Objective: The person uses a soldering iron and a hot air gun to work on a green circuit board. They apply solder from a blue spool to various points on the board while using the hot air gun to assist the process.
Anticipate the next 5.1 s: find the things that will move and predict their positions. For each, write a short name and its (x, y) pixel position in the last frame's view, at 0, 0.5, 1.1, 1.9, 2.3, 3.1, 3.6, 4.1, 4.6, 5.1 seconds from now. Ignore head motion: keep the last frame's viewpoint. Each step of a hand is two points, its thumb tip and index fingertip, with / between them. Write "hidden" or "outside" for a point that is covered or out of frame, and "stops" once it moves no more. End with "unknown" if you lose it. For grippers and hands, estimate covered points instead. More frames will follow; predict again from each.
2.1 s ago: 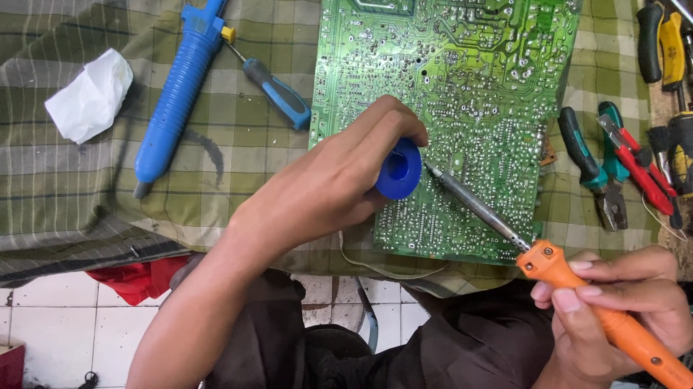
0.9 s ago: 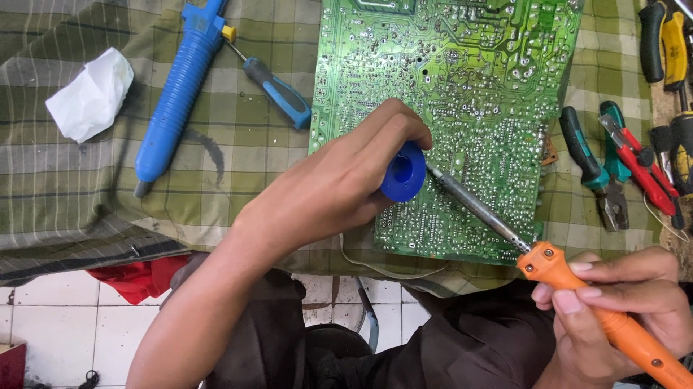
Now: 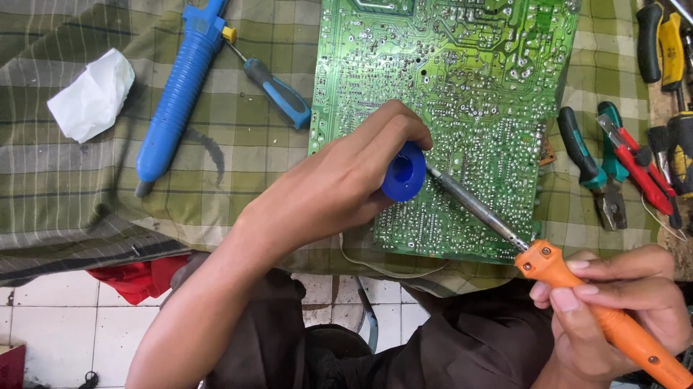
orange soldering iron: (540, 261) (545, 264) (551, 268) (571, 283) outside (689, 318) outside (572, 302) (503, 290) (495, 293)
blue solder spool: (401, 173) (299, 74) (272, 80) (286, 67) stops
blue desoldering pump: (191, 67) (191, 67) (191, 67) (191, 67) (185, 68) (392, 367) (463, 337) hidden (210, 14) (232, 31)
left hand: (386, 179)/(422, 147) (327, 85)/(306, 38) (298, 82)/(265, 56) (275, 29)/(253, 7) (205, 70)/(169, 68) (406, 341)/(380, 358) (443, 317)/(454, 320) unknown
right hand: (564, 287)/(585, 298) (564, 289)/(585, 297) (567, 288)/(588, 300) (590, 304)/(604, 317) outside outside outside (588, 356)/(597, 335) (519, 324)/(514, 315) (505, 324)/(512, 321)

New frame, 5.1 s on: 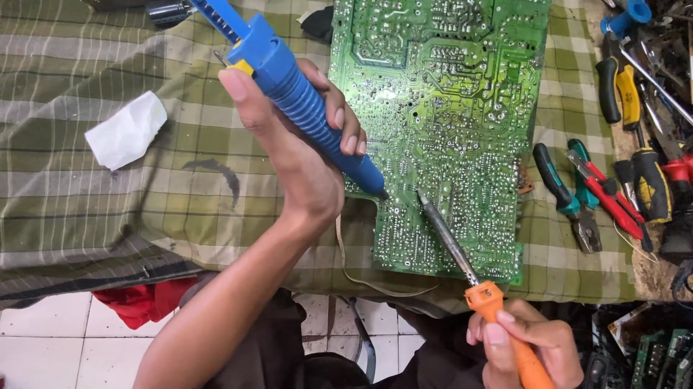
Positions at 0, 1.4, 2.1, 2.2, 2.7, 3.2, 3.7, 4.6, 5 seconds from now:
orange soldering iron: (485, 298) (470, 306) (470, 306) (472, 306) (582, 303) outside (568, 323) outside (479, 308)
blue desoldering pump: (290, 91) (311, 110) (350, 109) (362, 105) (399, 89) (454, 310) (434, 356) (475, 133) (308, 87)
left hand: (228, 93)/(323, 96) (256, 119)/(346, 104) (311, 121)/(381, 110) (325, 107)/(387, 108) (483, 109)/(426, 91) (430, 281)/(436, 295) (447, 319)/(425, 345) (569, 175)/(488, 101) (248, 79)/(345, 96)
right hand: (495, 325)/(500, 322) (469, 331)/(484, 339) (470, 330)/(478, 336) (473, 331)/(482, 336) (600, 346)/(593, 329) outside (577, 380)/(556, 353) outside (493, 351)/(496, 338)

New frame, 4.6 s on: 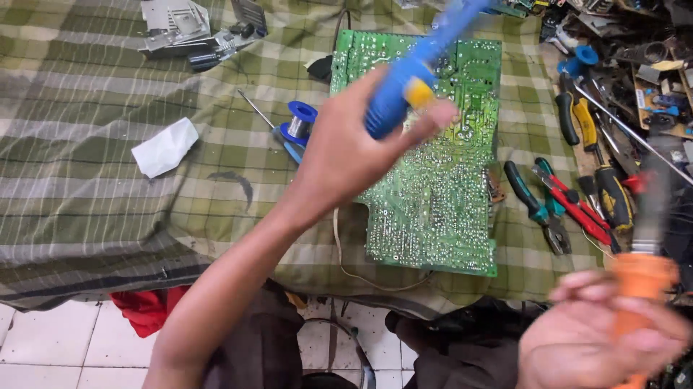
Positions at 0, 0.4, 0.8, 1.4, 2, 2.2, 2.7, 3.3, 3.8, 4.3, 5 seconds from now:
orange soldering iron: (644, 272) (447, 274) (444, 272) (437, 267) (462, 262) (461, 263) (454, 266) (457, 266) (454, 267) stops
blue desoldering pump: (394, 99) (309, 90) (302, 93) (301, 99) (301, 102) (301, 103) (306, 103) (312, 106) (326, 108) (329, 109) (334, 107)
left hand: (444, 119)/(427, 102) (275, 85)/(335, 102) (269, 94)/(327, 103) (268, 98)/(325, 105) (269, 101)/(325, 109) (270, 101)/(325, 109) (270, 103)/(330, 108) (272, 102)/(334, 106) (296, 105)/(346, 112) (301, 105)/(350, 111) (303, 101)/(352, 108)
right hand: (658, 344)/(633, 307) (458, 305)/(461, 298) (457, 300)/(459, 293) (449, 292)/(449, 290) (484, 284)/(487, 285) (483, 287)/(484, 285) (474, 289)/(471, 286) (472, 291)/(473, 291) (472, 291)/(474, 296) (468, 292)/(469, 313) (470, 292)/(468, 309)

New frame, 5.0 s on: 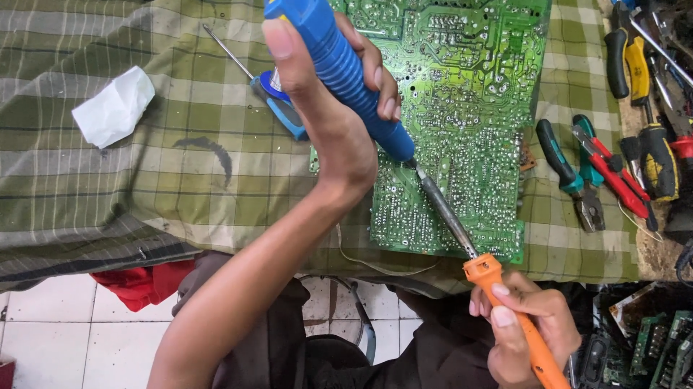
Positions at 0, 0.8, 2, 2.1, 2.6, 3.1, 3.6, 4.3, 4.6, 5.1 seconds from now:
orange soldering iron: (483, 270) (529, 273) (572, 335) (612, 322) outside (501, 241) (470, 247) (474, 242) (470, 240) (461, 242)
blue desoldering pump: (328, 54) (317, 38) (406, 370) (416, 358) (441, 87) (282, 61) (304, 86) (303, 101) (293, 100) (264, 114)
left hand: (273, 44)/(357, 55) (255, 20)/(347, 38) (430, 341)/(408, 368) (421, 341)/(418, 356) (535, 107)/(475, 131) (203, 8)/(300, 51) (234, 62)/(329, 97) (228, 89)/(336, 113) (216, 98)/(328, 115) (178, 133)/(314, 138)
right hand: (502, 299)/(497, 315) (564, 311)/(561, 300) outside outside/(608, 379) outside (491, 290)/(489, 282) (443, 290)/(449, 279) (440, 282)/(454, 273) (438, 273)/(449, 270) (437, 277)/(445, 270)

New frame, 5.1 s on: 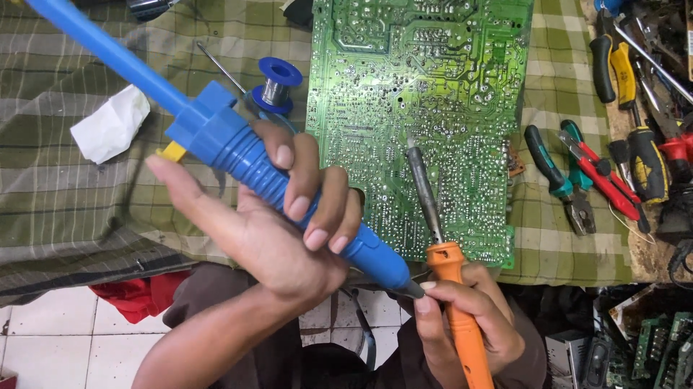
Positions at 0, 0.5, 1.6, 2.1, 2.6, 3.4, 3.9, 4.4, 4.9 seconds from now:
orange soldering iron: (445, 258) (458, 264) (489, 279) (473, 276) (468, 280) (471, 276) (456, 283) (450, 287) (449, 286)
blue desoldering pump: (238, 151) (218, 175) (217, 128) (199, 117) (200, 114) (215, 114) (246, 94) (298, 85) (300, 84)
left hand: (156, 174)/(287, 171) (128, 208)/(279, 190) (141, 134)/(254, 138) (119, 148)/(252, 112) (122, 133)/(251, 112) (140, 133)/(262, 117) (185, 106)/(288, 90) (243, 81)/(324, 81) (245, 81)/(328, 81)
right hand: (421, 293)/(430, 286) (426, 300)/(435, 290) (492, 339)/(469, 312) (491, 314)/(493, 301) (486, 314)/(489, 310) (484, 304)/(482, 326) (459, 317)/(460, 313) (451, 317)/(452, 321) (448, 318)/(453, 322)

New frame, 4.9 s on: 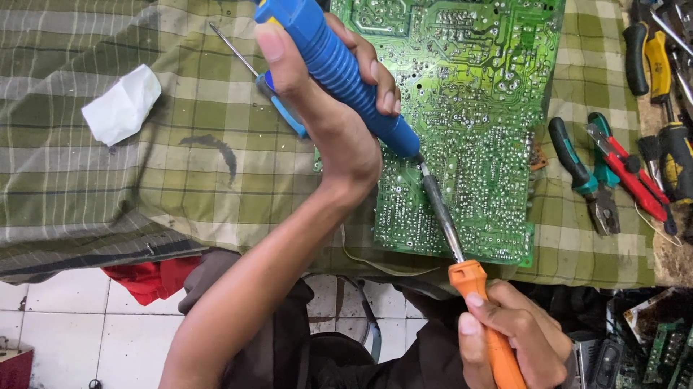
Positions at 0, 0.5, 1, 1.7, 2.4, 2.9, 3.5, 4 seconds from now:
orange soldering iron: (468, 277) (472, 282) (688, 272) (594, 318) outside (500, 280) (502, 262) (516, 255)
blue desoldering pump: (323, 52) (334, 49) (398, 159) (400, 366) (465, 248) (235, 37) (250, 43) (232, 34)
left hand: (266, 44)/(352, 51) (275, 28)/(361, 48) (419, 202)/(392, 165) (413, 322)/(391, 355) (454, 248)/(452, 240) (137, 17)/(284, 60) (175, 27)/(296, 61) (137, 17)/(280, 55)
right hand: (467, 309)/(471, 313) (475, 321)/(477, 312) outside/(687, 308) (592, 377)/(580, 355) outside (528, 328)/(535, 310) (533, 301)/(538, 286) (555, 290)/(558, 284)

